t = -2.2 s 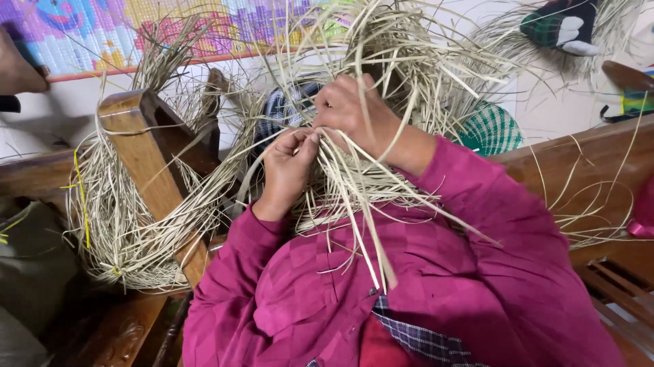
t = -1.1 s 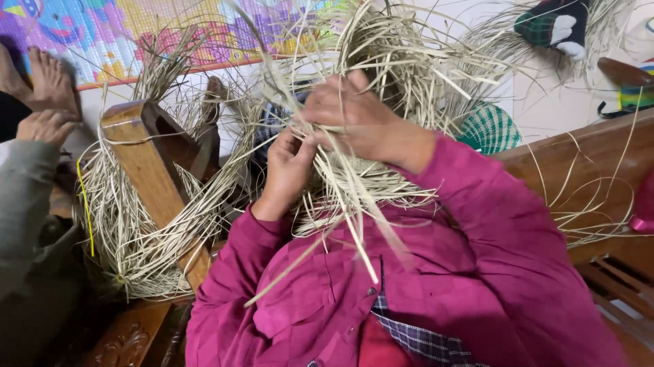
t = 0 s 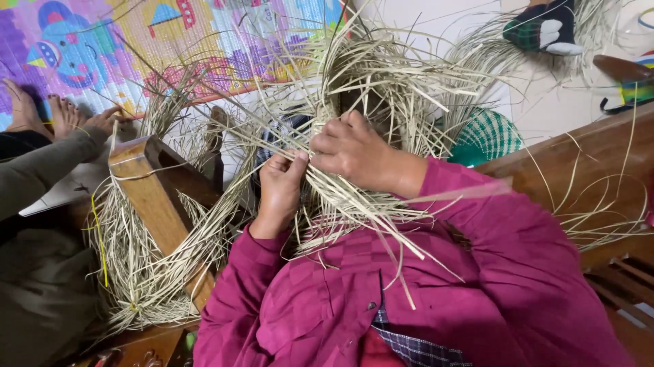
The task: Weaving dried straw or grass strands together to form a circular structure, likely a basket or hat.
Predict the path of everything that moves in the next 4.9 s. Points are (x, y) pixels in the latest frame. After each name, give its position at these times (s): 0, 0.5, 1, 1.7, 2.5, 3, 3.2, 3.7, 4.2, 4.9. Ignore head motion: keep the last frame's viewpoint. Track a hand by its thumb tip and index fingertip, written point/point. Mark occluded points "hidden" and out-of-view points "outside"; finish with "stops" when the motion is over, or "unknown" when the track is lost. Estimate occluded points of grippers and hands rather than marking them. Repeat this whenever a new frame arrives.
partly woven straw basket: (362, 145) (361, 139) (362, 136) (359, 135) (361, 140) (362, 132) stops
left hand: (306, 152)/(306, 155) (309, 153)/(309, 155) (311, 148)/(312, 151) (315, 150)/(309, 151) (312, 147)/(315, 148) (316, 146)/(311, 144) (314, 142)/(311, 143) (310, 148)/(310, 149) (316, 142)/(310, 148) (314, 140)/(316, 141)
right hand: (313, 157)/(317, 159) (312, 149)/(318, 146) (319, 150)/(320, 155) (307, 150)/(312, 147) (308, 146)/(305, 151) (309, 144)/(310, 142) (314, 147)/(316, 146) (296, 137)/(295, 132) (312, 142)/(312, 137) (316, 138)/(313, 133)

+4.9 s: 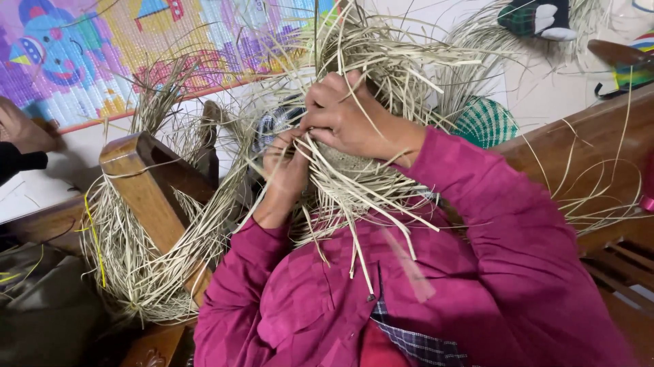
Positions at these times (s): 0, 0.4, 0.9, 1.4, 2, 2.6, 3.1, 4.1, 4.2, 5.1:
left hand: (310, 133)/(312, 134) (315, 130)/(315, 137) (312, 136)/(312, 145) (316, 140)/(314, 141) (310, 125)/(313, 134) (323, 136)/(304, 128) (322, 141)/(308, 131) (319, 130)/(314, 150) (322, 131)/(313, 145) (293, 161)/(297, 167)
right hand: (312, 131)/(309, 126) (323, 128)/(327, 128) (309, 143)/(314, 136) (303, 144)/(312, 133) (386, 208)/(360, 199) (391, 189)/(379, 187) (311, 140)/(309, 134) (287, 231)/(285, 223) (280, 239)/(281, 233) (330, 151)/(327, 138)

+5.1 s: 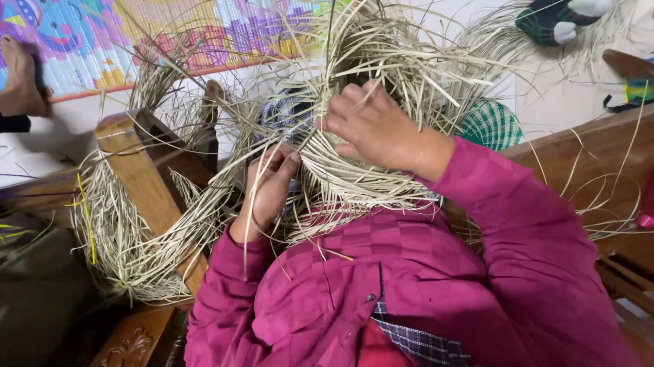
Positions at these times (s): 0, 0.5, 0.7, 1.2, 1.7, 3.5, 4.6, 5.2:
left hand: (298, 151)/(301, 157) (299, 160)/(303, 158) (299, 160)/(303, 160) (300, 155)/(304, 163) (303, 153)/(304, 161) (304, 142)/(306, 139) (308, 136)/(304, 142) (310, 132)/(306, 143)
right hand: (336, 143)/(335, 129) (301, 145)/(297, 149) (303, 150)/(291, 157) (303, 157)/(299, 156) (295, 152)/(302, 144) (311, 128)/(307, 133) (319, 124)/(309, 131) (312, 126)/(309, 127)

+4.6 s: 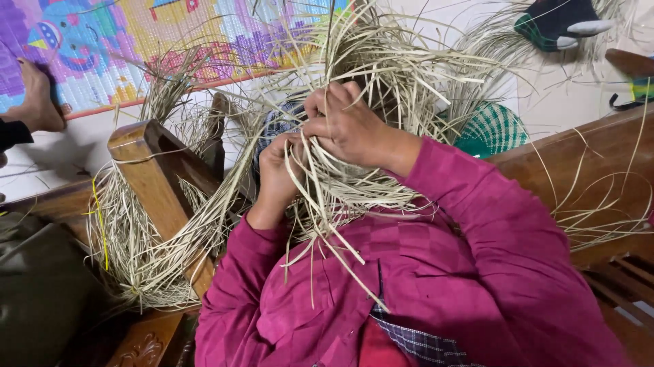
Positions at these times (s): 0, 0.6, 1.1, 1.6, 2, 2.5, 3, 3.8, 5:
left hand: (309, 141)/(306, 147) (311, 137)/(308, 148) (309, 134)/(307, 148) (315, 136)/(311, 140) (310, 127)/(312, 136) (315, 133)/(315, 138) (315, 125)/(315, 126) (317, 128)/(311, 134) (255, 122)/(273, 130)
right hand: (319, 129)/(309, 136) (312, 130)/(309, 132) (330, 140)/(327, 142) (313, 128)/(316, 125) (327, 138)/(326, 139) (287, 122)/(294, 117) (323, 128)/(313, 121) (295, 117)/(308, 110) (366, 215)/(355, 211)

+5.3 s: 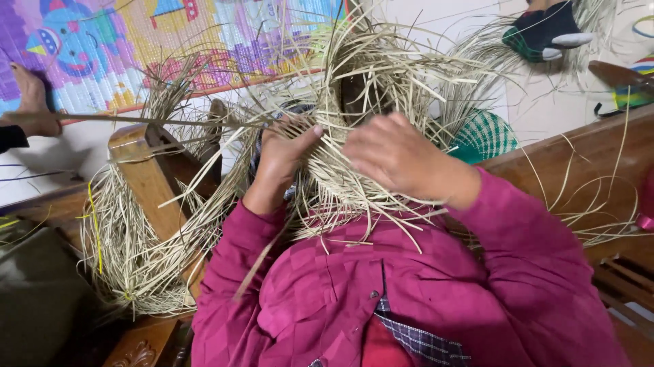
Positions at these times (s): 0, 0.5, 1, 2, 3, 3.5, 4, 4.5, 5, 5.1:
left hand: (327, 126)/(303, 120) (320, 126)/(315, 127) (311, 127)/(308, 133) (297, 149)/(296, 154) (296, 151)/(302, 153) (291, 153)/(293, 157) (293, 147)/(296, 155) (292, 150)/(291, 160) (293, 142)/(297, 149) (294, 141)/(297, 149)
right hand: (350, 167)/(345, 157) (321, 127)/(321, 123) (306, 161)/(300, 156) (332, 131)/(330, 113) (304, 165)/(312, 156) (284, 160)/(288, 147) (303, 151)/(303, 145) (284, 138)/(285, 137) (306, 142)/(309, 141) (311, 143)/(312, 143)

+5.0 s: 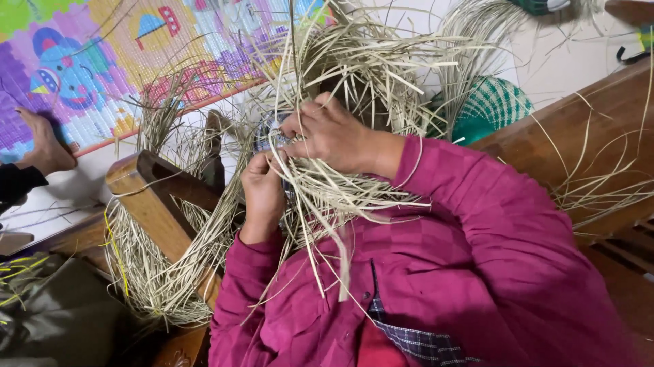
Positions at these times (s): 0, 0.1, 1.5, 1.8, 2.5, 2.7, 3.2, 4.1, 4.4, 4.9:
left hand: (281, 151)/(287, 158) (283, 150)/(287, 157) (290, 145)/(291, 149) (288, 144)/(295, 154) (291, 140)/(291, 142) (288, 140)/(293, 149) (298, 135)/(296, 137) (297, 132)/(297, 132) (299, 134)/(298, 135) (294, 126)/(298, 132)
right hand: (291, 153)/(294, 150) (296, 152)/(298, 152) (292, 137)/(296, 138) (306, 144)/(303, 143) (288, 133)/(291, 134) (298, 141)/(298, 140) (291, 137)/(291, 129) (294, 129)/(296, 130) (302, 132)/(302, 130) (303, 128)/(302, 130)

